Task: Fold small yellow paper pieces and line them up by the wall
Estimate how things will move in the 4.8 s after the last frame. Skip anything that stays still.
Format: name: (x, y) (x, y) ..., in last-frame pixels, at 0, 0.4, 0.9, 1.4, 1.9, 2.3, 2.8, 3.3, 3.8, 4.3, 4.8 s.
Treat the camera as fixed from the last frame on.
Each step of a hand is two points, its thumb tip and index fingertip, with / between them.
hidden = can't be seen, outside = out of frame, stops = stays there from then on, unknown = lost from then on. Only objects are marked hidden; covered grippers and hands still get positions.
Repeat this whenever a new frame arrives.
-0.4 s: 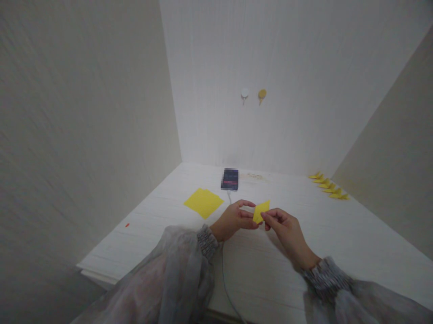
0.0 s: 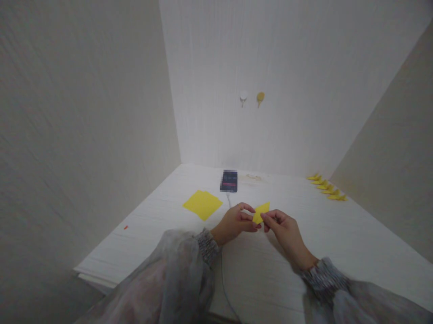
right hand: (262, 214)/(264, 220) (262, 214)/(265, 222) (262, 215)/(264, 222) (261, 215)/(265, 216) (261, 216)/(264, 212) (263, 217)/(265, 212) (266, 217)/(270, 212) (264, 218)/(267, 213) (261, 218)/(265, 213) (265, 211)/(265, 206) (263, 218)/(266, 207)

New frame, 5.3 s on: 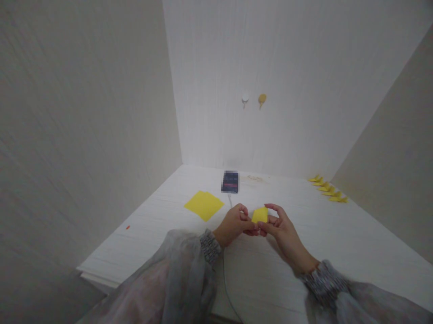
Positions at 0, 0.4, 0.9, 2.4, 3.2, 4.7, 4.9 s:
partly folded yellow paper: (260, 216) (260, 216) (260, 216) (254, 222) (254, 231) stops
left hand: (261, 226)/(247, 214) (262, 226)/(248, 214) (260, 222)/(249, 215) (247, 221)/(254, 216) (255, 222)/(259, 225) (258, 224)/(261, 227) (257, 223)/(262, 228)
right hand: (260, 221)/(266, 206) (265, 218)/(267, 205) (266, 216)/(267, 204) (267, 233)/(256, 229) (263, 238)/(254, 241) (262, 240)/(256, 241) (264, 239)/(258, 238)

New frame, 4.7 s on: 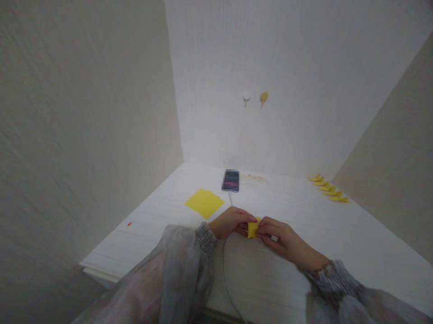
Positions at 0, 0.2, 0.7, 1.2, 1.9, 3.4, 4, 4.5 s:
left hand: (256, 220)/(260, 224) (256, 220)/(261, 225) (253, 209)/(257, 220) (257, 215)/(258, 220) (257, 223)/(259, 215) (254, 231)/(258, 220) (256, 233)/(264, 224) (259, 230)/(265, 228)
right hand: (260, 236)/(254, 237) (263, 236)/(256, 235) (263, 232)/(254, 228) (265, 225)/(259, 223) (265, 224)/(259, 221) (259, 223)/(251, 222) (259, 222)/(253, 223) (260, 222)/(255, 225)

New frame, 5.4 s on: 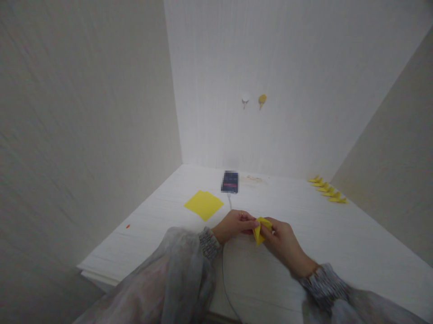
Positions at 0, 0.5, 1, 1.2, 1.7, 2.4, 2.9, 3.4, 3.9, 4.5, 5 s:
right hand: (260, 224)/(256, 230) (262, 224)/(256, 225) (260, 223)/(256, 222) (261, 223)/(255, 222) (263, 222)/(254, 220) (270, 219)/(262, 217) (264, 221)/(257, 222) (264, 221)/(259, 223) (265, 222)/(261, 225) (258, 223)/(255, 227) (259, 223)/(256, 229)

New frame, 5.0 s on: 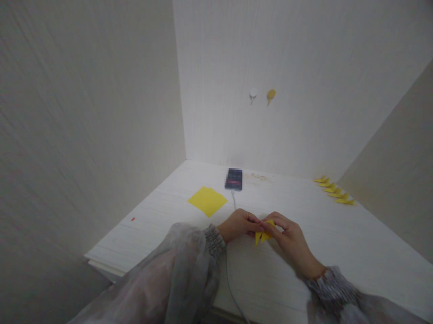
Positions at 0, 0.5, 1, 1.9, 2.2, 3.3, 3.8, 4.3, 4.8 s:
partly folded yellow paper: (263, 233) (263, 234) (263, 234) (260, 219) (257, 215) (258, 219) stops
left hand: (266, 229)/(265, 229) (266, 232)/(266, 231) (265, 232)/(267, 218) (260, 216)/(254, 212) (261, 216)/(253, 212) (263, 221)/(261, 218) (262, 221)/(266, 218) (266, 226)/(267, 220) (266, 229)/(267, 222)
right hand: (264, 222)/(261, 228) (264, 223)/(261, 229) (264, 223)/(260, 228) (269, 217)/(266, 216) (266, 221)/(260, 218) (265, 221)/(261, 219) stops

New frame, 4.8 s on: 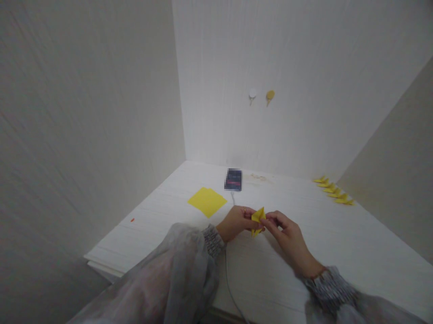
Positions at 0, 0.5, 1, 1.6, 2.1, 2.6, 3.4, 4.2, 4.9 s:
partly folded yellow paper: (258, 220) (258, 223) (258, 228) stops
left hand: (265, 229)/(267, 222) (266, 232)/(266, 226) (267, 231)/(266, 230) (266, 230)/(265, 230) (265, 233)/(264, 233) stops

